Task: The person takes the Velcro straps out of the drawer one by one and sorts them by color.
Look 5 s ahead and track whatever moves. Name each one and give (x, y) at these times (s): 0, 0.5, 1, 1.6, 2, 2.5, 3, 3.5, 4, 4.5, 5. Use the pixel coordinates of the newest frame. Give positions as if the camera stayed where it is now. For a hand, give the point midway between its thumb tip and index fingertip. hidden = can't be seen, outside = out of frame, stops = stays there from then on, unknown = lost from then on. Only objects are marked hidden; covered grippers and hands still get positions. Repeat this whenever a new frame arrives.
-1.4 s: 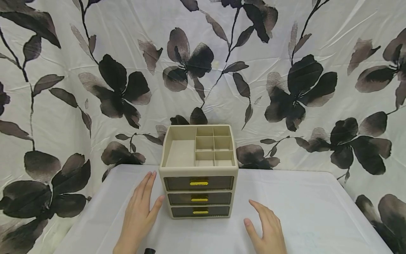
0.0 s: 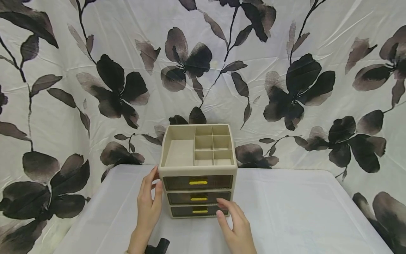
smoky transparent drawer with gold handle: (198, 183) (198, 183) (198, 183) (198, 183) (198, 183) (198, 183) (198, 183) (198, 184) (199, 186) (198, 190) (198, 197)
right hand: (210, 203) (202, 198) (193, 192) (191, 187) (191, 184) (192, 181) (192, 181) (192, 183) (193, 186) (193, 191) (192, 198)

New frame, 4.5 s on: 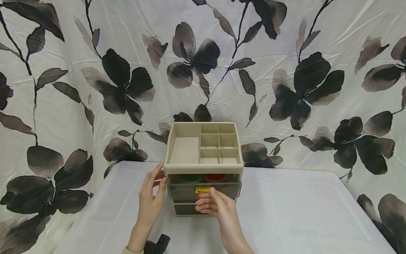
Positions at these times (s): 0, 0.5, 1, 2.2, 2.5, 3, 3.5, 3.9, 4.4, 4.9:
smoky transparent drawer with gold handle: (204, 188) (203, 195) (204, 203) (204, 214) (204, 217) stops
right hand: (198, 188) (198, 196) (198, 205) (198, 223) (198, 226) (199, 228) (199, 231) (203, 238) (220, 239) (229, 227)

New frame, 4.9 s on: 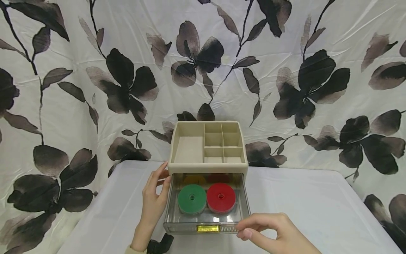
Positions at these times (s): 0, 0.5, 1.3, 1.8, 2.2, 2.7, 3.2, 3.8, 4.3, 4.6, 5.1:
red Velcro strap roll: (221, 198) (221, 198) (221, 198) (221, 198) (219, 200) (220, 199) (220, 199) (221, 199) (225, 196) (230, 194) (241, 194)
right hand: (234, 226) (236, 211) (218, 198) (211, 196) (208, 199) (209, 199) (208, 200) (210, 199) (211, 197) (214, 194) (223, 193)

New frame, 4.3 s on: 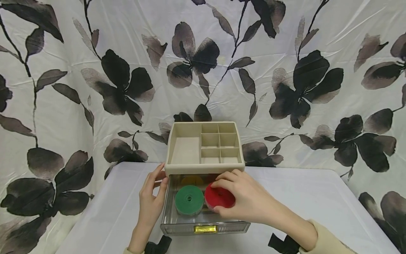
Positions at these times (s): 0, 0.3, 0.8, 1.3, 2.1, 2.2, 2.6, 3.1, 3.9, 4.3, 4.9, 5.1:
red Velcro strap roll: (219, 195) (224, 194) (233, 192) (248, 189) (265, 187) (266, 187) (264, 187) (263, 186) (260, 185) (258, 185) stops
right hand: (208, 197) (211, 194) (220, 193) (235, 190) (253, 185) (254, 184) (252, 184) (251, 183) (250, 181) (247, 182) stops

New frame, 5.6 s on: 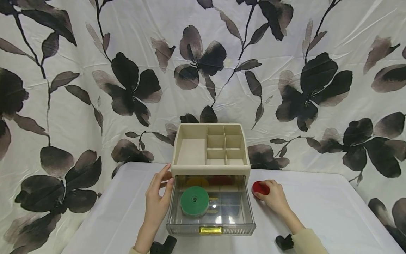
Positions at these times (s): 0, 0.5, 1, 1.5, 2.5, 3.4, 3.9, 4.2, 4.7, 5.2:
right hand: (252, 187) (252, 188) (255, 188) (257, 191) (258, 187) (247, 184) (229, 189) (220, 190) (207, 191) (195, 198)

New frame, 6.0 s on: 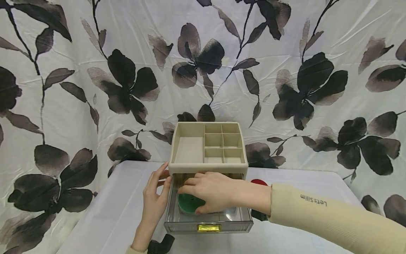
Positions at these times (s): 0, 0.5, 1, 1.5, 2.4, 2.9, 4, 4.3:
green Velcro strap roll: (192, 200) (192, 201) (196, 201) (201, 199) (216, 193) (238, 188) (266, 197) (266, 199)
right hand: (182, 201) (182, 204) (186, 202) (192, 200) (207, 195) (229, 190) (256, 197) (256, 199)

